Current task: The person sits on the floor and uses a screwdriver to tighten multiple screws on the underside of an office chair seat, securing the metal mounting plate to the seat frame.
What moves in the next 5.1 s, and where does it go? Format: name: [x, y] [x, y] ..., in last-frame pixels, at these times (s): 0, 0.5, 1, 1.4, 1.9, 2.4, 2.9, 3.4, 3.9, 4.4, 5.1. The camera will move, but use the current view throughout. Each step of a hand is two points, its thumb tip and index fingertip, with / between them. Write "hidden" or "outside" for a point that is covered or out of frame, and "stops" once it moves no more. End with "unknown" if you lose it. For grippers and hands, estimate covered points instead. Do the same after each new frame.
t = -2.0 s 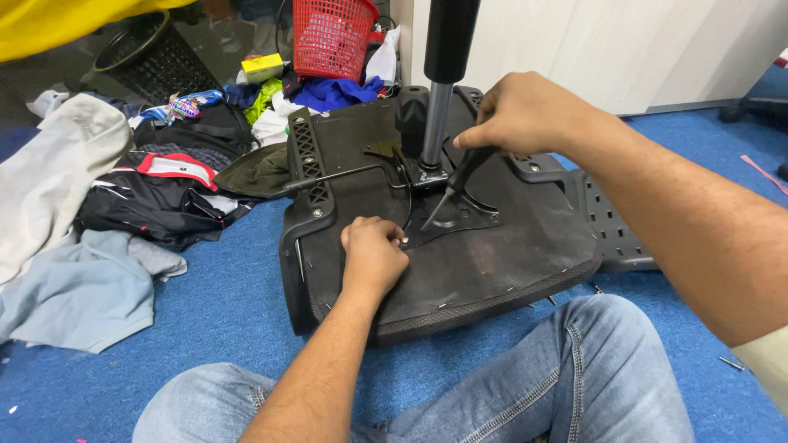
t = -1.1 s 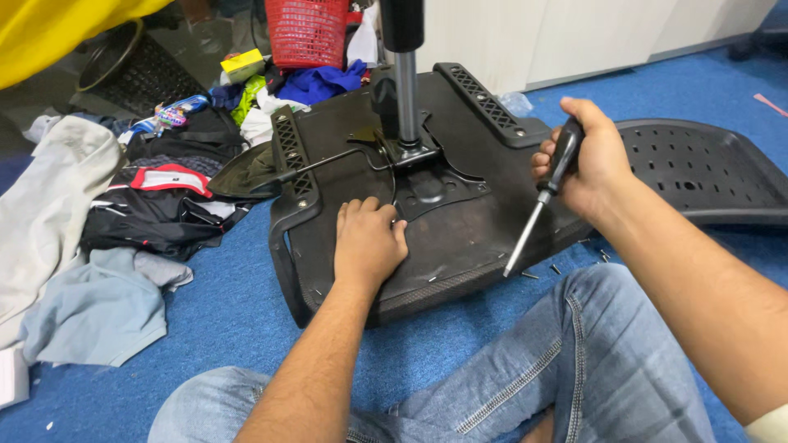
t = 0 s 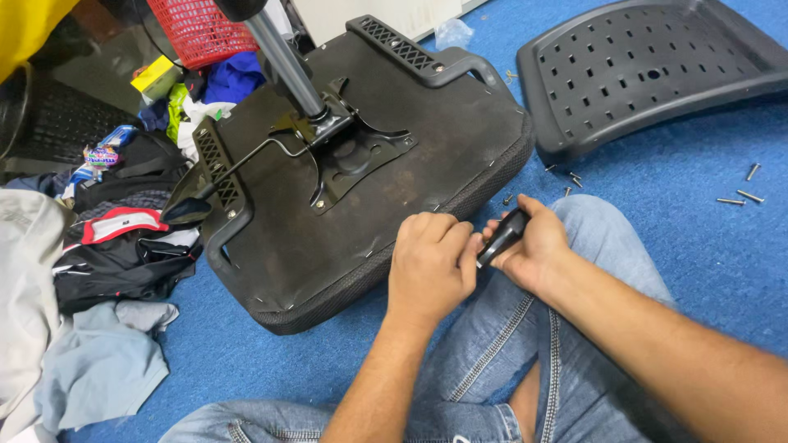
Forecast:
black-handled screwdriver: [490, 250] [490, 246] [480, 223] [482, 226] [489, 238] [490, 227] [472, 168] [373, 143] [373, 143] [370, 144] [449, 82]
silver screw: [731, 201] [731, 201] [731, 201] [731, 201] [707, 207] [687, 212] [634, 153] [400, 140] [360, 144] [351, 147] [362, 133]
left hand: [479, 239]/[471, 232] [492, 259]/[479, 241] [475, 231]/[470, 225] [490, 224]/[474, 225] [503, 233]/[489, 230] [505, 224]/[496, 222] [469, 171]/[483, 189] [394, 144]/[393, 157] [389, 151]/[388, 160] [387, 147]/[387, 160] [406, 146]/[401, 115]
right hand: [521, 196]/[509, 215] [507, 197]/[494, 217] [562, 162]/[559, 162] [620, 193]/[626, 182] [678, 210]/[691, 194] [699, 218]/[699, 217] [650, 160]/[663, 154] [446, 121]/[440, 118] [408, 141]/[409, 131] [404, 146]/[418, 135] [439, 7]/[436, 28]

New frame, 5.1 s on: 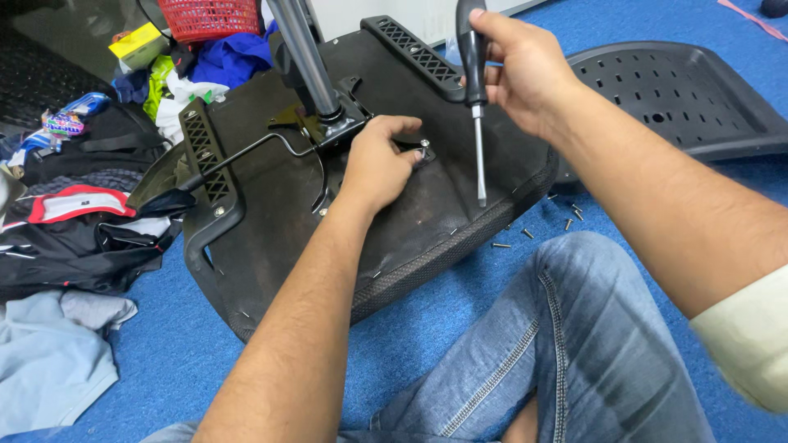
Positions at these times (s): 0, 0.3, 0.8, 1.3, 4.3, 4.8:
black-handled screwdriver: [475, 96] [465, 74] [443, 49] [428, 47] hidden [422, 64]
left hand: [421, 155]/[418, 123] [425, 150]/[421, 142] [424, 151]/[418, 150] [423, 150]/[416, 149] stops
right hand: [477, 17]/[469, 38] outside/[494, 6] outside outside unknown

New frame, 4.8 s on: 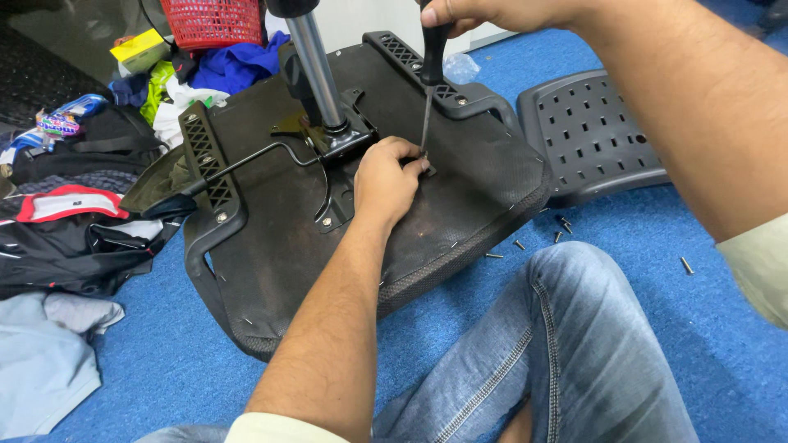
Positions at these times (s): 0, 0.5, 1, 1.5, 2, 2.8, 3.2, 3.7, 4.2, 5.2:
left hand: [424, 161]/[420, 155] [423, 160]/[421, 155] [418, 161]/[418, 149] [444, 107]/[434, 76] [440, 119]/[441, 103] [432, 163]/[421, 155] [427, 158]/[424, 149] [428, 157]/[421, 151] [425, 157]/[422, 150] [426, 162]/[415, 153]

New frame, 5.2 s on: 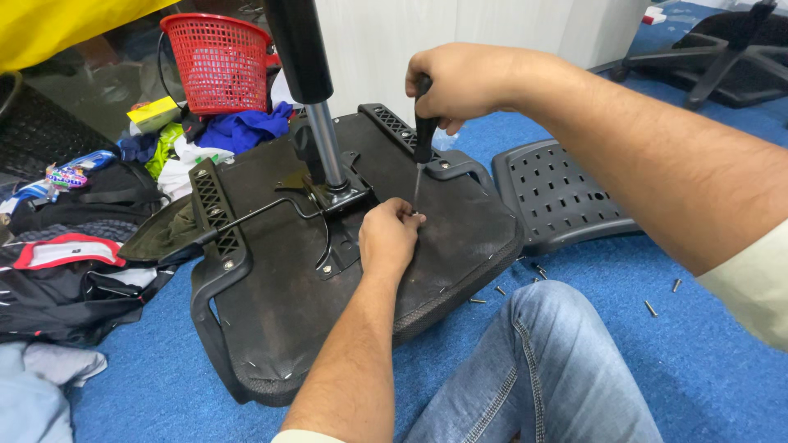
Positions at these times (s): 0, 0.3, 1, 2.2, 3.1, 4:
right hand: [420, 110]/[424, 96] [399, 107]/[428, 99] [409, 102]/[443, 105] [417, 119]/[433, 108] [421, 118]/[424, 107] [417, 114]/[445, 101]

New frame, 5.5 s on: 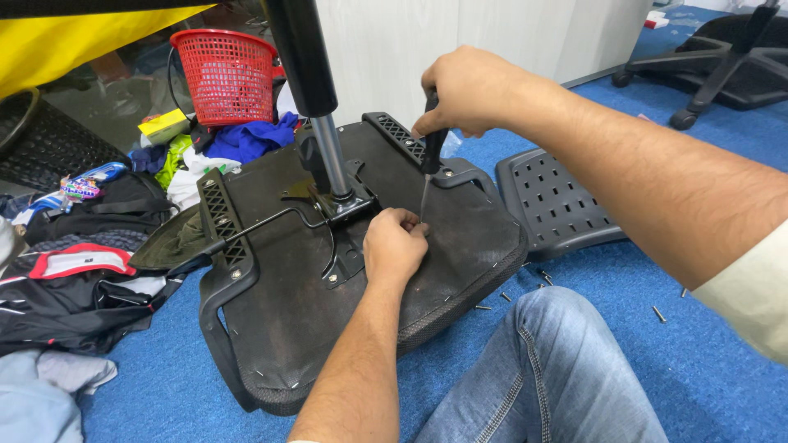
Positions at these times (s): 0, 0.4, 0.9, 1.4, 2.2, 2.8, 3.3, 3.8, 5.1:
black-handled screwdriver: [430, 166] [429, 168] [428, 169] [425, 168] [431, 165] [419, 163] [413, 163] [411, 160] [421, 165]
right hand: [423, 131]/[448, 113] [428, 127]/[430, 109] [422, 128]/[428, 112] [418, 122]/[428, 104] [427, 124]/[430, 108] [406, 113]/[398, 99] [391, 130]/[415, 73] [405, 184]/[400, 176] [417, 159]/[407, 106]

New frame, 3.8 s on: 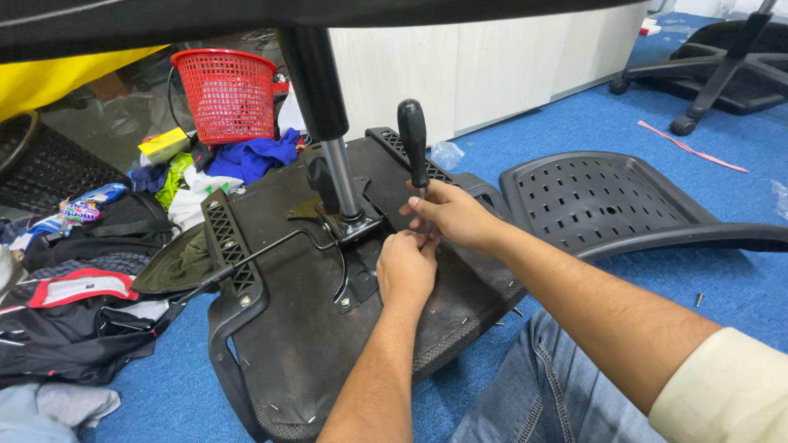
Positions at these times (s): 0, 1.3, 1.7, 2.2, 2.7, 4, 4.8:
left hand: [435, 238]/[431, 241] [437, 243]/[433, 243] [435, 244]/[431, 245] [402, 261]/[386, 247] [287, 322]/[244, 310] [288, 301]/[228, 291] [271, 334]/[208, 375]
right hand: [414, 203]/[408, 194] [427, 178]/[416, 126] [427, 151]/[423, 103] [422, 145]/[409, 115] [414, 145]/[415, 117] [418, 147]/[407, 124] [420, 130]/[410, 116]

